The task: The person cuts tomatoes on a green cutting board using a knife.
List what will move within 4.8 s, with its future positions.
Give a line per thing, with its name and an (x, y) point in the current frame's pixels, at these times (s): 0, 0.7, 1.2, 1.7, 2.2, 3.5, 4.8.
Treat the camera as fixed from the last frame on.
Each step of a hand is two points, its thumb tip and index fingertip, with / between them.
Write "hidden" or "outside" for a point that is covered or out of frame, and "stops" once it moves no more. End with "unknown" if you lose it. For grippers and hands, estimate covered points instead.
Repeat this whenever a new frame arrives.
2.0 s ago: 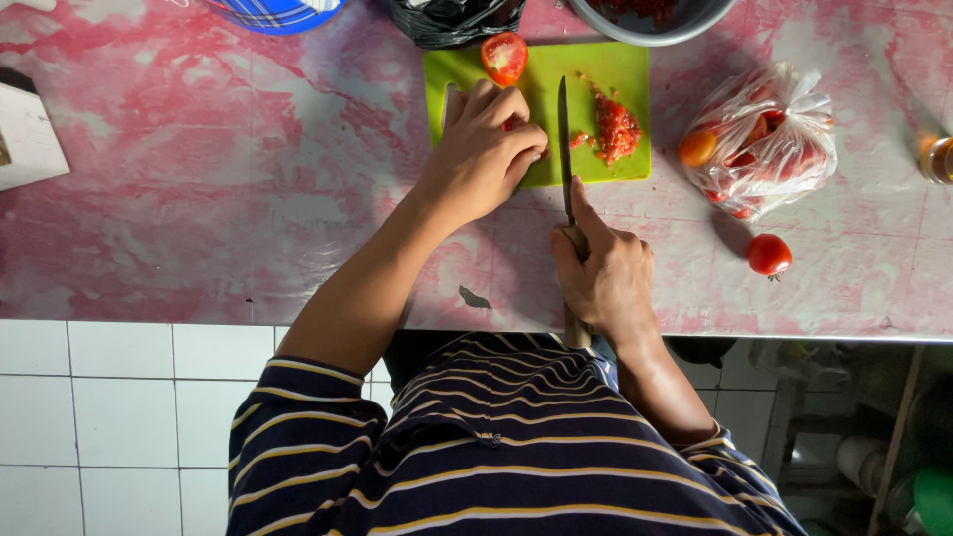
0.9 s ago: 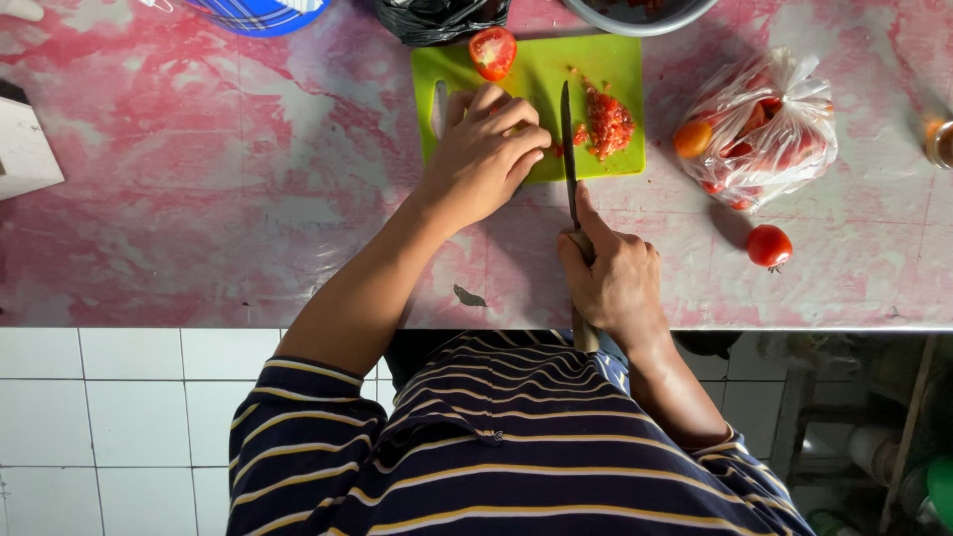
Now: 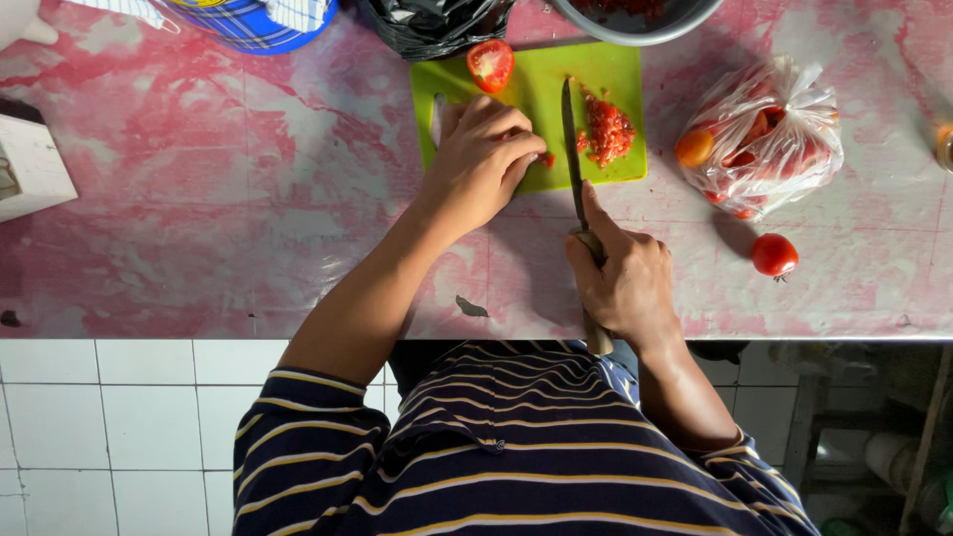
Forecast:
right hand: (572, 244)/(586, 183) (558, 248)/(573, 189) (566, 248)/(583, 187) (554, 247)/(560, 188) (559, 242)/(562, 185) (563, 243)/(590, 180) (555, 241)/(565, 180)

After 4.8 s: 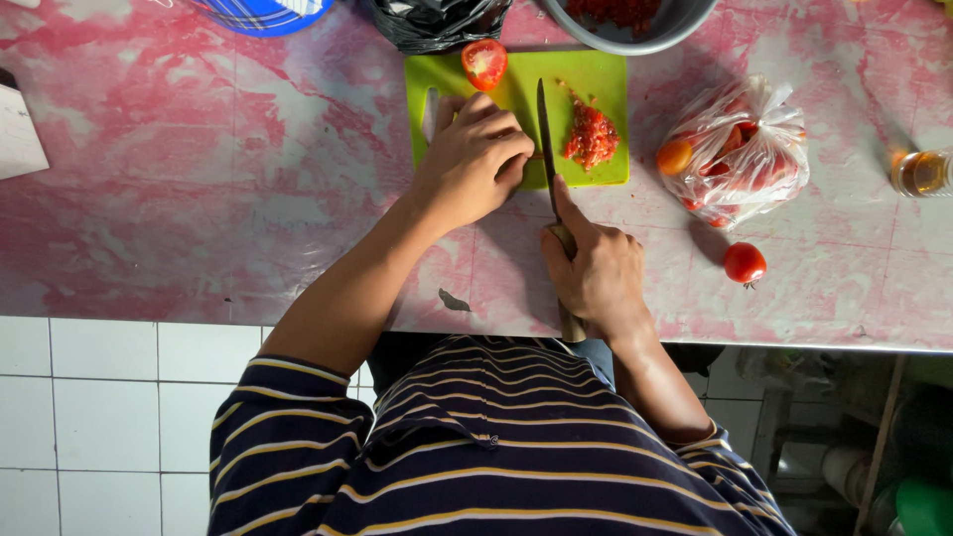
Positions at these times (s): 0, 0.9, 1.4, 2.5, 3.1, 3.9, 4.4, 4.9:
kitchen knife with wooden handle: (557, 210) (558, 210) (553, 215) (569, 193) (526, 199) (522, 206) stops
green cutting board: (518, 121) (518, 121) (518, 121) (518, 121) (457, 147) (447, 161) stops
left hand: (522, 161)/(523, 157) (519, 160)/(520, 157) (530, 158)/(531, 146) (536, 163)/(534, 144) (479, 192)/(467, 169) (475, 189)/(467, 177) stops
right hand: (544, 236)/(556, 177) (547, 236)/(559, 177) (544, 242)/(554, 182) (561, 224)/(571, 154) (541, 233)/(511, 180) (528, 228)/(493, 179) (519, 231)/(490, 182) (516, 228)/(488, 180)

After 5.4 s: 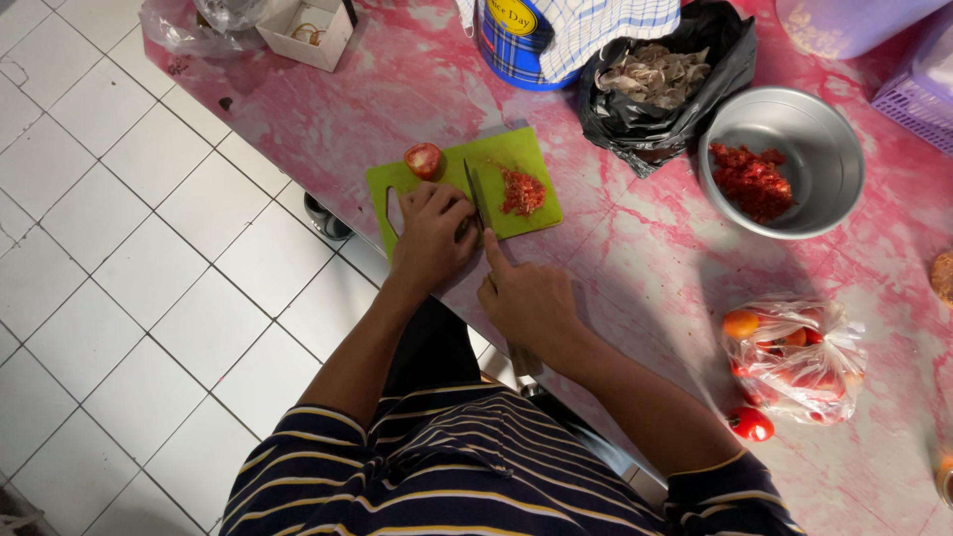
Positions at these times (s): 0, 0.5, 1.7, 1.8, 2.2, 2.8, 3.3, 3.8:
right hand: (488, 283)/(489, 232) (486, 281)/(490, 229) (500, 275)/(505, 225) (501, 277)/(507, 225) (505, 275)/(513, 224) (496, 272)/(500, 225) stops

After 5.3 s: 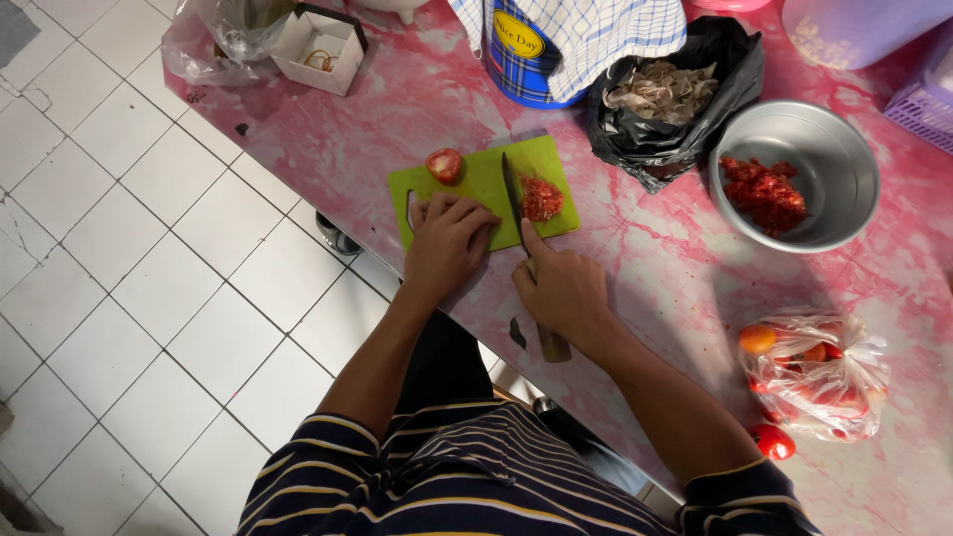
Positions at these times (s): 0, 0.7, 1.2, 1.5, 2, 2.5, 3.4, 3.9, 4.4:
right hand: (519, 267)/(526, 220) (514, 280)/(517, 233) (514, 278)/(515, 231) (523, 270)/(528, 220) (520, 272)/(525, 224) (513, 273)/(519, 224) (503, 282)/(511, 234) (507, 279)/(513, 230) (528, 276)/(536, 224)

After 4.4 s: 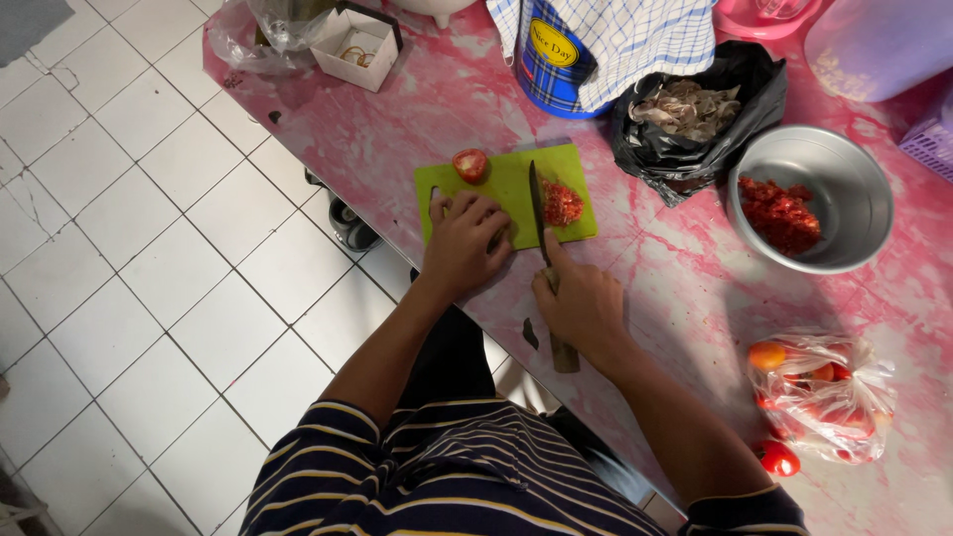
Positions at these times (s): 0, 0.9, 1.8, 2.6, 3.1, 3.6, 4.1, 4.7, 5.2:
sliced tomato strips: hidden (490, 204) (483, 208) (519, 219) (524, 225) (524, 222) (528, 221) hidden hidden
left hand: (507, 240)/(505, 224) (494, 221)/(496, 205) (496, 205)/(494, 197) (516, 227)/(520, 215) (524, 230)/(526, 218) stops

